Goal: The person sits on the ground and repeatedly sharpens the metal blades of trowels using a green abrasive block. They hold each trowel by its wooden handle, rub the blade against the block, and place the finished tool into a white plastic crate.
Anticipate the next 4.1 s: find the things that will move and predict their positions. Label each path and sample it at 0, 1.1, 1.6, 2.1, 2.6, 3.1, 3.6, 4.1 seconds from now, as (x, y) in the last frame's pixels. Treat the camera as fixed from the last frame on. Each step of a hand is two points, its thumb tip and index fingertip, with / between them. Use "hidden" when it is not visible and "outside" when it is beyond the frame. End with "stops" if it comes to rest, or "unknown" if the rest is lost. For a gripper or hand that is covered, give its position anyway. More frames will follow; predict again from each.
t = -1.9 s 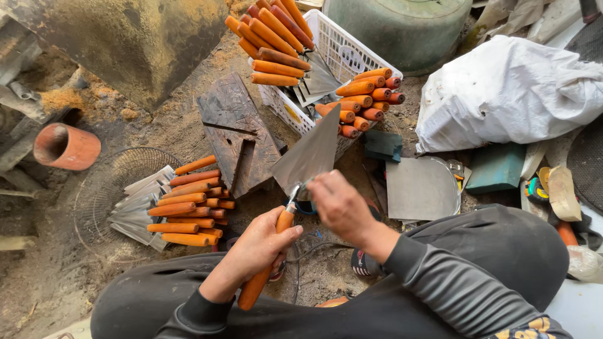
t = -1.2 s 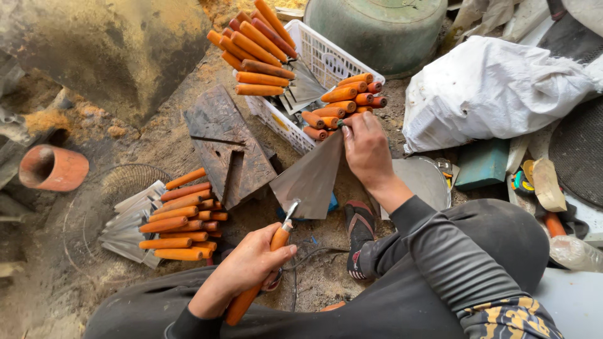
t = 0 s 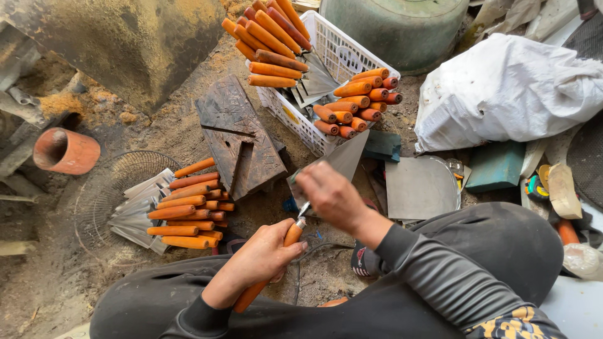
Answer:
pointed trowel with orange handle: (305, 205) (305, 202) (298, 202) (303, 206) (302, 198) (289, 180) (286, 177) (292, 182)
small green abrasive pad: (295, 177) (377, 119) (289, 206) (286, 180) (358, 127) (294, 197) (292, 200) (289, 204)
left hand: (307, 245)/(294, 244) (305, 245)/(291, 245) (297, 240)/(286, 233) (303, 246)/(291, 241) (305, 241)/(291, 238) (297, 224)/(292, 222) (296, 221)/(282, 216) (293, 230)/(282, 219)
right hand: (306, 185)/(301, 178) (376, 121)/(381, 119) (306, 210)/(290, 201) (293, 185)/(292, 178) (354, 133)/(358, 130) (300, 211)/(295, 201) (299, 197)/(296, 188) (296, 202)/(291, 192)

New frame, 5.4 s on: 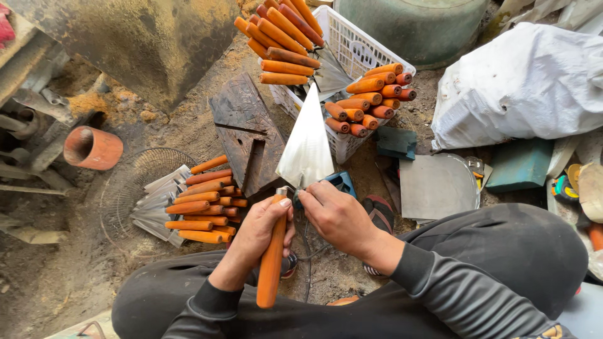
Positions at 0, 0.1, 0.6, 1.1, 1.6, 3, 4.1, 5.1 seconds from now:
pointed trowel with orange handle: (294, 184) (289, 181) (298, 73) (307, 85) (301, 77) (295, 70) hidden hidden
trowel with brown handle: (311, 63) (311, 63) (311, 63) (311, 63) hidden (295, 38) (302, 67) (289, 76)
left hand: (286, 200)/(290, 215) (289, 201)/(287, 209) (291, 91)/(281, 86) (319, 79)/(312, 79) (316, 75)/(309, 82) (299, 63)/(311, 49) (301, 83)/(314, 74) (312, 81)/(317, 72)
right hand: (307, 209)/(303, 197) (312, 214)/(313, 208) (307, 230)/(306, 223) (289, 230)/(291, 225) (289, 229)/(295, 223) (284, 232)/(289, 225) (286, 232)/(292, 227) (279, 238)/(287, 235)

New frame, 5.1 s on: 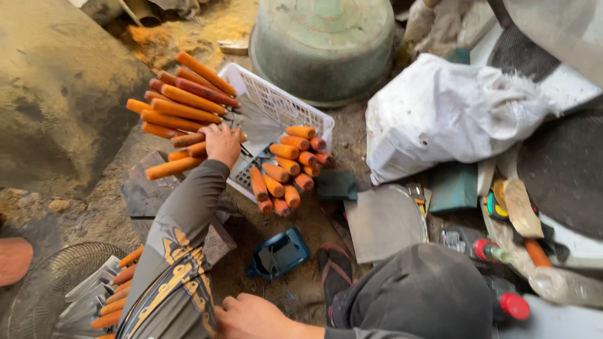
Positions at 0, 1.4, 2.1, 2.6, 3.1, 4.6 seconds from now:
small green abrasive pad: hidden hidden outside (232, 298) hidden (222, 311)
pointed trowel with orange handle: hidden hidden hidden (114, 333) outside (233, 305)
trowel with brown handle: (205, 137) (225, 135) (235, 128) stops
left hand: (236, 131)/(240, 119) (243, 154)/(237, 132) (112, 327)/(110, 336) (109, 305)/(117, 311) outside/(3, 327) (247, 317)/(241, 326)
right hand: (221, 335)/(231, 326) outside/(223, 331) outside (239, 299)/(240, 292) (286, 252)/(286, 251) (233, 309)/(225, 300)

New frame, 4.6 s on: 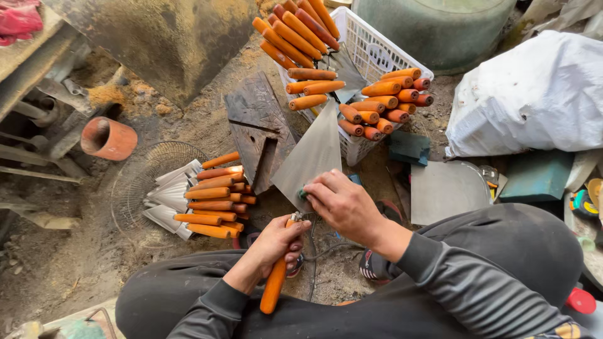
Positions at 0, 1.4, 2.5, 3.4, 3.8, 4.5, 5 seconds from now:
small green abrasive pad: (303, 194) (298, 185) (302, 191) (319, 187) (318, 196) (299, 186) (365, 130)
pointed trowel with orange handle: (298, 209) (293, 212) (305, 220) (290, 211) (287, 208) (305, 222) (306, 224)
left hand: (308, 221)/(298, 229) (302, 226)/(294, 231) (314, 236)/(299, 246) (298, 226)/(286, 235) (296, 224)/(283, 234) (309, 241)/(294, 248) (310, 239)/(294, 246)
right hand: (312, 196)/(309, 186) (310, 192)/(304, 182) (310, 198)/(309, 189) (327, 199)/(323, 189) (328, 203)/(324, 191) (314, 196)/(308, 182) (369, 136)/(372, 131)

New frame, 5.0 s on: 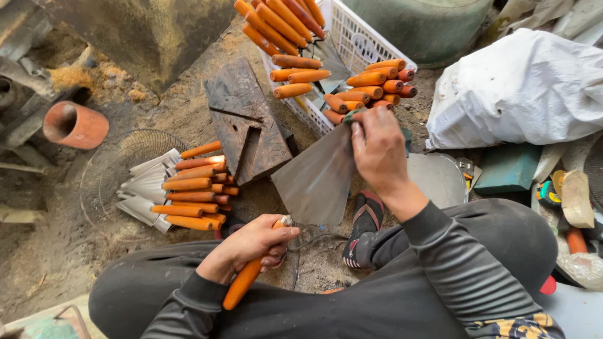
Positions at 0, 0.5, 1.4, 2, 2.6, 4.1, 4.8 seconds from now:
small green abrasive pad: (351, 118) (295, 204) (336, 143) (302, 186) (322, 159) (315, 158) (316, 160)
pointed trowel with orange handle: (292, 215) (278, 205) (291, 219) (284, 212) (284, 206) (292, 195) (295, 194)
left hand: (297, 230)/(280, 237) (285, 222)/(271, 232) (296, 237)/(279, 246) (291, 230)/(274, 241) (289, 226)/(272, 235) (294, 229)/(288, 224) (294, 231)/(289, 226)
right hand: (354, 124)/(357, 119) (312, 211)/(299, 203) (340, 144)/(342, 140) (316, 190)/(311, 181) (330, 160)/(331, 155) (322, 163)/(321, 156) (323, 165)/(320, 157)

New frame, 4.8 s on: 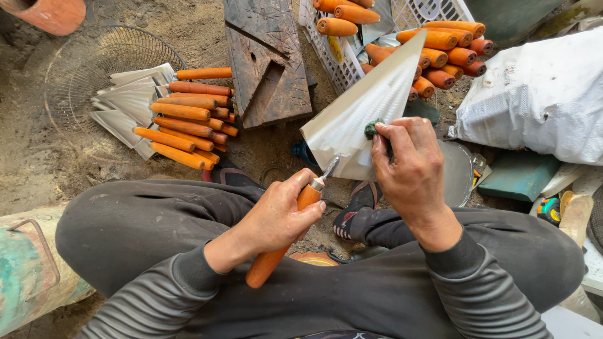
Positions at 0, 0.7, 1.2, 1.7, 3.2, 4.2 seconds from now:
small green abrasive pad: (372, 130) (375, 132) (357, 137) (318, 171) (322, 173) (333, 145)
left hand: (324, 206)/(317, 198) (322, 206)/(317, 201) (322, 209)/(316, 195) (319, 209)/(313, 188) (316, 219)/(313, 198) (314, 212)/(309, 197)
right hand: (377, 138)/(380, 128) (378, 140)/(382, 130) (362, 150)/(361, 137) (329, 183)/(321, 167) (341, 177)/(331, 165) (347, 152)/(345, 140)

